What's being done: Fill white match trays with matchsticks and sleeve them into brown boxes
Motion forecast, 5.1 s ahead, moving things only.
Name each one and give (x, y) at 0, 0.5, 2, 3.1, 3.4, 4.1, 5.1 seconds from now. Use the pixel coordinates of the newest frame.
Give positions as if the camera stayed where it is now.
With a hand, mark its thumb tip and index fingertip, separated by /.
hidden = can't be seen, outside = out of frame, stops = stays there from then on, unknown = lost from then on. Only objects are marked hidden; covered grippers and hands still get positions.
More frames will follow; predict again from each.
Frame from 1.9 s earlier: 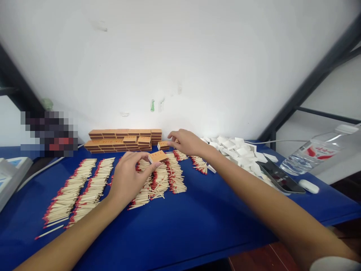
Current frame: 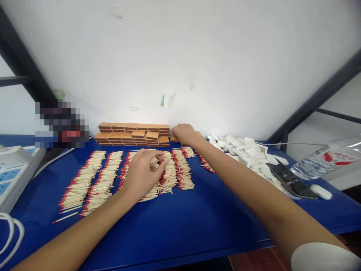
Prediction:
brown matchbox: (174, 139) (174, 138) hidden (182, 139) stops
brown matchbox sleeve: (152, 135) (152, 135) (162, 133) (210, 179) stops
white match tray: hidden hidden hidden (225, 165) (208, 156) (181, 164) (181, 164)
left hand: (165, 160)/(165, 158) (165, 161)/(166, 162) (165, 161)/(167, 162) (170, 164)/(170, 164) (178, 172)/(177, 165) (178, 169)/(175, 160) (179, 170)/(175, 160)
right hand: (177, 140)/(174, 136) (175, 138)/(174, 134) (164, 140)/(166, 130) (229, 174)/(223, 163) (207, 165)/(206, 155) (224, 167)/(222, 163) (217, 172)/(217, 168)

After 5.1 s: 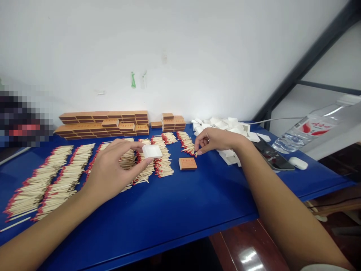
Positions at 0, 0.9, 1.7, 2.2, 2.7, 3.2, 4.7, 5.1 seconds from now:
white match tray: (152, 151) (158, 161) (161, 162) (159, 160) (157, 157) (161, 162) (160, 158) (160, 159)
red-tipped matchstick: (196, 154) (167, 156) (164, 158) (160, 163) hidden hidden hidden hidden
left hand: (150, 158)/(145, 148) (154, 168)/(154, 156) (159, 171)/(156, 158) (159, 170)/(154, 158) (154, 166)/(150, 156) (157, 171)/(153, 159) (155, 167)/(152, 155) (156, 167)/(152, 155)
right hand: (196, 156)/(198, 153) (172, 161)/(176, 159) (169, 161)/(171, 161) (166, 165)/(168, 166) (196, 151)/(200, 152) (196, 154)/(199, 152) (193, 148)/(192, 145) (195, 154)/(199, 151)

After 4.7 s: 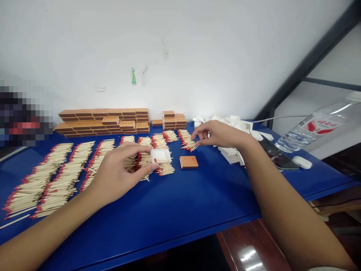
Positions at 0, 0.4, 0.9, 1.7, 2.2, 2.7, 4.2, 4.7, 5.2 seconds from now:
red-tipped matchstick: hidden (193, 147) (188, 146) (163, 157) (162, 153) hidden hidden hidden hidden
right hand: (194, 145)/(194, 143) (197, 152)/(200, 148) (191, 150)/(196, 149) (168, 163)/(169, 164) (167, 156)/(170, 161) (174, 150)/(177, 153) (166, 161)/(168, 160) (172, 163)/(179, 166) (169, 161)/(173, 161)

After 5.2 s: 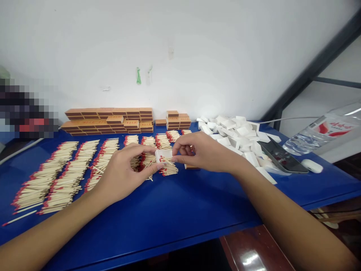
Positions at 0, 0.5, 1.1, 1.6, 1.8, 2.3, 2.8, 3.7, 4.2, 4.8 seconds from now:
red-tipped matchstick: hidden hidden hidden hidden hidden hidden hidden hidden (197, 150) (166, 158)
left hand: (163, 165)/(160, 153) (163, 165)/(159, 153) (164, 166)/(159, 154) (163, 162)/(158, 151) (161, 158)/(154, 149) (161, 159)/(155, 149) (162, 160)/(157, 150) (156, 160)/(152, 148) (158, 164)/(153, 151) (160, 165)/(158, 155)
right hand: (173, 161)/(177, 161) (168, 165)/(173, 166) (168, 159)/(171, 162) (170, 155)/(169, 158) (172, 150)/(173, 153) (168, 158)/(171, 161) (166, 154)/(172, 157) (196, 142)/(199, 142) (199, 151)/(203, 151) (172, 157)/(176, 157)

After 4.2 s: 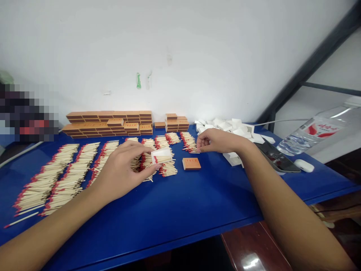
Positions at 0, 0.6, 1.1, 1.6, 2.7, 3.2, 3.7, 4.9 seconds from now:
white match tray: (161, 156) (163, 160) (164, 164) (162, 158) (165, 163) stops
red-tipped matchstick: (195, 152) (166, 159) (165, 165) hidden hidden hidden hidden hidden
red-tipped matchstick: hidden hidden hidden (194, 153) (166, 161) hidden hidden hidden
left hand: (158, 165)/(154, 153) (160, 166)/(159, 156) (162, 170)/(161, 160) (160, 165)/(155, 154) (162, 170)/(161, 160) (162, 169)/(159, 158) stops
right hand: (198, 153)/(201, 152) (172, 158)/(176, 159) (169, 167)/(171, 166) (199, 155)/(202, 151) (173, 163)/(176, 163) (188, 150)/(189, 151) (190, 161)/(195, 161) (193, 155)/(196, 156)

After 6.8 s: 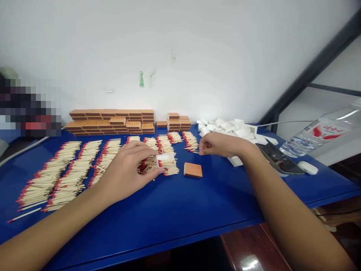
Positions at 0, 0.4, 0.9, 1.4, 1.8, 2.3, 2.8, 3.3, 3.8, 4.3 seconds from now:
red-tipped matchstick: (197, 154) (175, 150) hidden hidden hidden hidden hidden hidden hidden hidden
red-tipped matchstick: hidden hidden hidden hidden (194, 152) (186, 153) (193, 156) (186, 152) (167, 156) hidden
right hand: (202, 154)/(205, 155) (181, 152)/(184, 153) (193, 142)/(193, 143) (198, 153)/(201, 154) (199, 152)/(201, 152) (189, 156)/(194, 157) (199, 157)/(202, 157) (191, 154)/(194, 156) (172, 156)/(175, 158) (193, 150)/(201, 149)

